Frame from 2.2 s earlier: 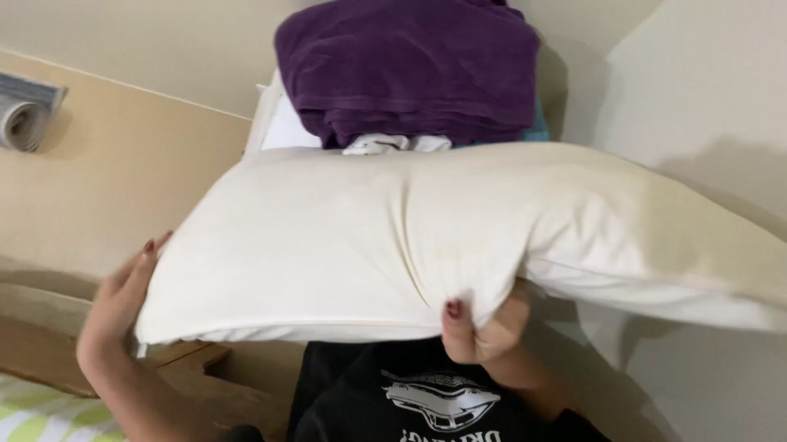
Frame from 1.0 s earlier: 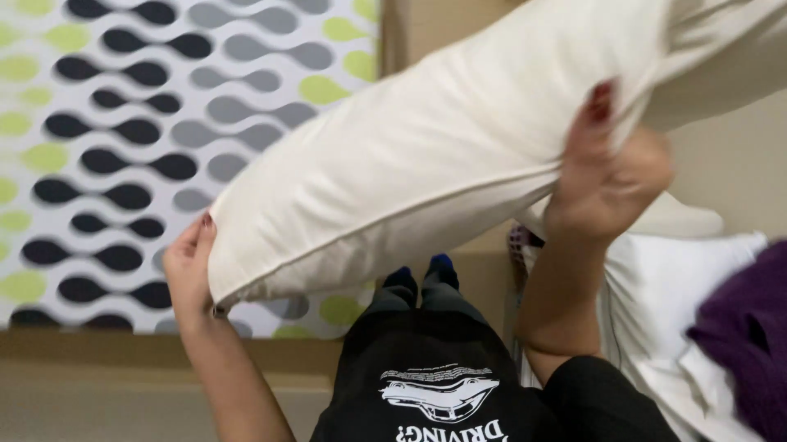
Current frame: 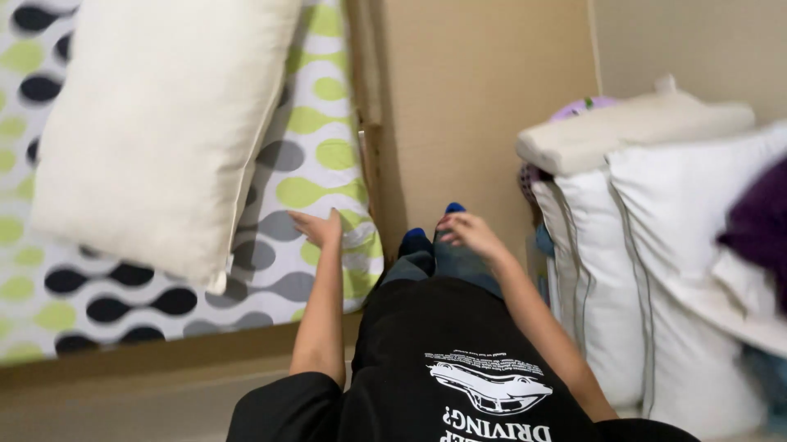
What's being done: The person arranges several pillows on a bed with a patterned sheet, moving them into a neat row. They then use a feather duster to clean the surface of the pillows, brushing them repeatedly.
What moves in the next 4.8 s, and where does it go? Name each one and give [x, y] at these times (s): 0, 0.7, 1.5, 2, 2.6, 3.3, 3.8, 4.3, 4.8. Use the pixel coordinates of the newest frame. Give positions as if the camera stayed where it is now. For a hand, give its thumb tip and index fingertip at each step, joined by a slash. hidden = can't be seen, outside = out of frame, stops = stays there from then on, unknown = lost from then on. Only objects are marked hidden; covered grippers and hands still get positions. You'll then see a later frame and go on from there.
stack of folded purple, blue and white blankets: [756, 246] [756, 246] outside outside outside [744, 198] [374, 122] [204, 21] outside
left hand: [332, 207]/[285, 216] [684, 174]/[656, 149] [738, 225]/[732, 232] outside [780, 210]/outside [583, 205]/[593, 173] [248, 310]/[246, 276] [94, 198]/[80, 177] [45, 27]/[75, 23]
right hand: [451, 221]/[442, 221] [725, 352]/[720, 347] [784, 371]/[764, 355] outside outside outside [519, 177]/[494, 140] outside outside

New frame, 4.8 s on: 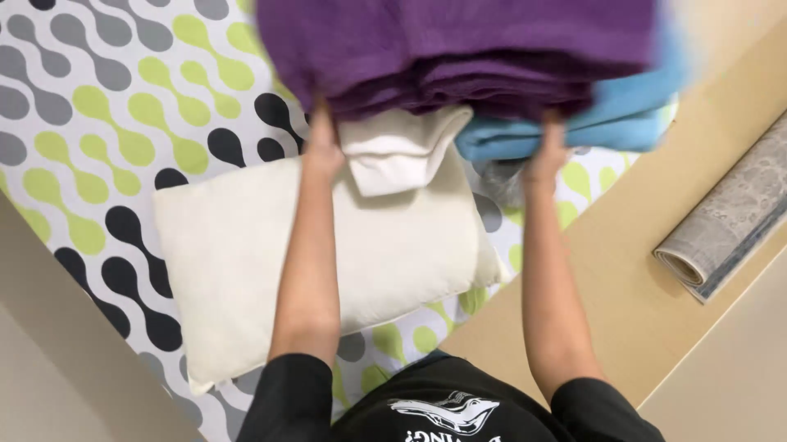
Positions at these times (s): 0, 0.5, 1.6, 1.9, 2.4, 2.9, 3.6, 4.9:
cream pillow: [330, 258] [338, 249] [347, 316] [317, 353] [206, 318] [228, 292] stops
stack of folded purple, blue and white blankets: [467, 61] [465, 105] [465, 105] [465, 105] [465, 105] [465, 105] [465, 105] hidden
left hand: [317, 92]/[338, 89] [311, 217]/[328, 202] [313, 358]/[324, 341] [255, 379]/[255, 359] [128, 382]/[131, 351] outside outside outside
right hand: [550, 117]/[553, 106] [501, 192]/[480, 193] [465, 391]/[462, 359] [423, 431]/[430, 408] outside/[358, 434] outside outside outside

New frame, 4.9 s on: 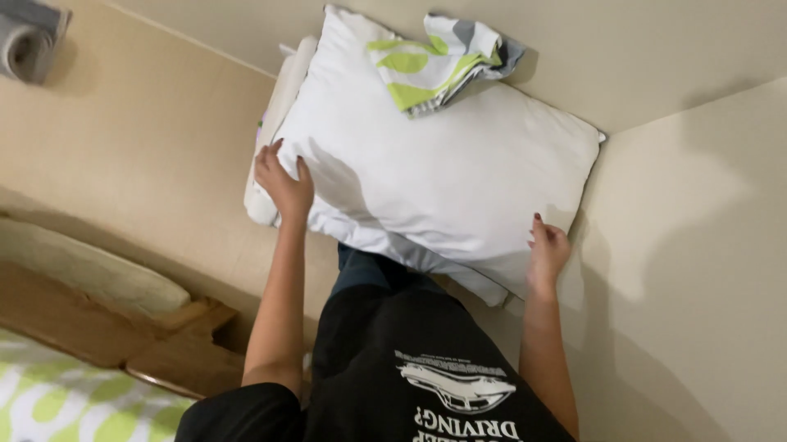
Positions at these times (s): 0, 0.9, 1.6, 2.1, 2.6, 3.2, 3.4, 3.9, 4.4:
white pillow with gray piping: [443, 166] [428, 163] [294, 161] [310, 196] [297, 201] [290, 198] [282, 207] [176, 277] outside
folded green and gray patterned pillowcase: [443, 64] [362, 88] [164, 232] [203, 225] [211, 232] [185, 237] [166, 243] outside outside
left hand: [300, 162]/[280, 144] [301, 89]/[307, 89] [144, 320]/[153, 339] [192, 293]/[194, 284] [195, 302]/[176, 288] [173, 315]/[152, 303] [155, 327]/[137, 309] outside outside
right hand: [538, 220]/[540, 224] [540, 199]/[513, 224] [432, 111]/[416, 141] [417, 152]/[405, 146] [434, 164]/[416, 149] [444, 164]/[426, 150] [433, 170]/[417, 154] [286, 175]/[262, 163] [185, 427]/[200, 409]

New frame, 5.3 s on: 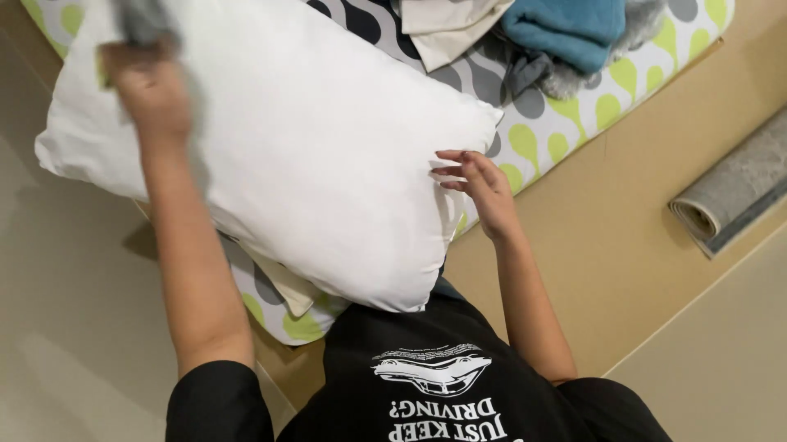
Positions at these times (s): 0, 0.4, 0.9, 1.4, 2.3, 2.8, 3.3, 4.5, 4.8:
white pillow with gray piping: [283, 147] [283, 147] [289, 119] [274, 140] [240, 142] [267, 117] [278, 133] [274, 92] [274, 92]
folded green and gray patterned pillowcase: [141, 31] [510, 134] [537, 70] [452, 33] [452, 33] [452, 33] [452, 33] [452, 33] hidden
left hand: [167, 58]/[159, 61] [439, 165]/[465, 145] [352, 171]/[289, 147] [311, 229]/[265, 240] [152, 194]/[74, 181] [231, 210]/[208, 221] [210, 228]/[210, 227] [483, 430]/[503, 387] outside
right hand: [466, 156]/[444, 153] [538, 133]/[509, 117] [588, 45]/[568, 23] [468, 98]/[453, 124] [461, 172]/[452, 164] [410, 174]/[408, 164] [421, 179]/[422, 174] [503, 437]/[492, 408] outside

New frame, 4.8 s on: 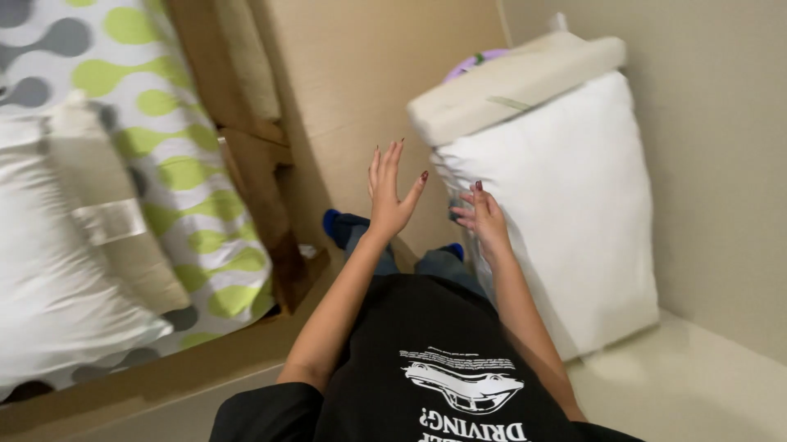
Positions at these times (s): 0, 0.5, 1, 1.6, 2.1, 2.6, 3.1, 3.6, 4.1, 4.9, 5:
white pillow with gray piping: [559, 215] [559, 215] [554, 215] [577, 202] [358, 134] outside outside outside outside outside outside
left hand: [425, 180]/[401, 143] [488, 193]/[456, 189] [497, 216]/[474, 219] [461, 224]/[449, 244] [283, 213]/[298, 242] [0, 123]/[52, 168] outside outside outside outside outside
right hand: [481, 188]/[469, 189] [602, 251]/[645, 256] [615, 264]/[620, 257] [693, 292]/[662, 298] [476, 136]/[468, 154] outside outside outside outside outside outside

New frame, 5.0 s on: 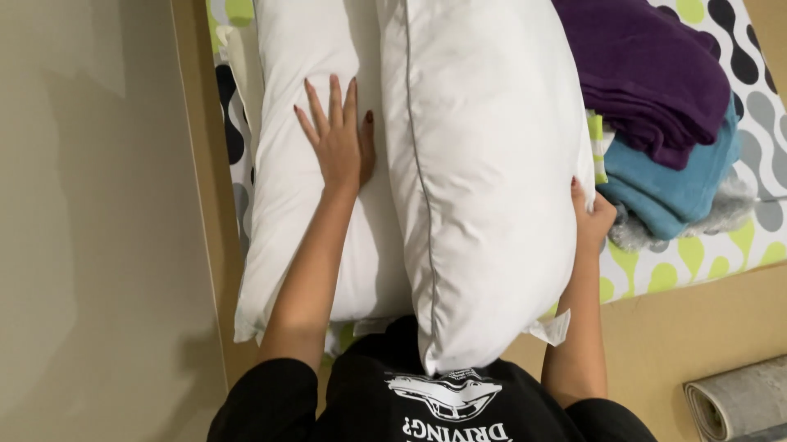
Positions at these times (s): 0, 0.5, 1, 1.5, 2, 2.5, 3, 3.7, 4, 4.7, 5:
white pillow with gray piping: [486, 166] [507, 115] outside outside outside outside hidden hidden hidden hidden hidden
left hand: [333, 125]/[348, 78] [341, 116]/[329, 85] [322, 128]/[306, 101] [322, 129]/[310, 101] [323, 145]/[311, 117] [331, 279]/[323, 248] [366, 388]/[384, 371] outside outside outside outside
right hand: [576, 180]/[569, 186] [704, 54]/[682, 84] outside [491, 114]/[499, 97] [463, 175]/[456, 151] [469, 291]/[463, 272] [392, 428]/[389, 406] outside outside outside outside

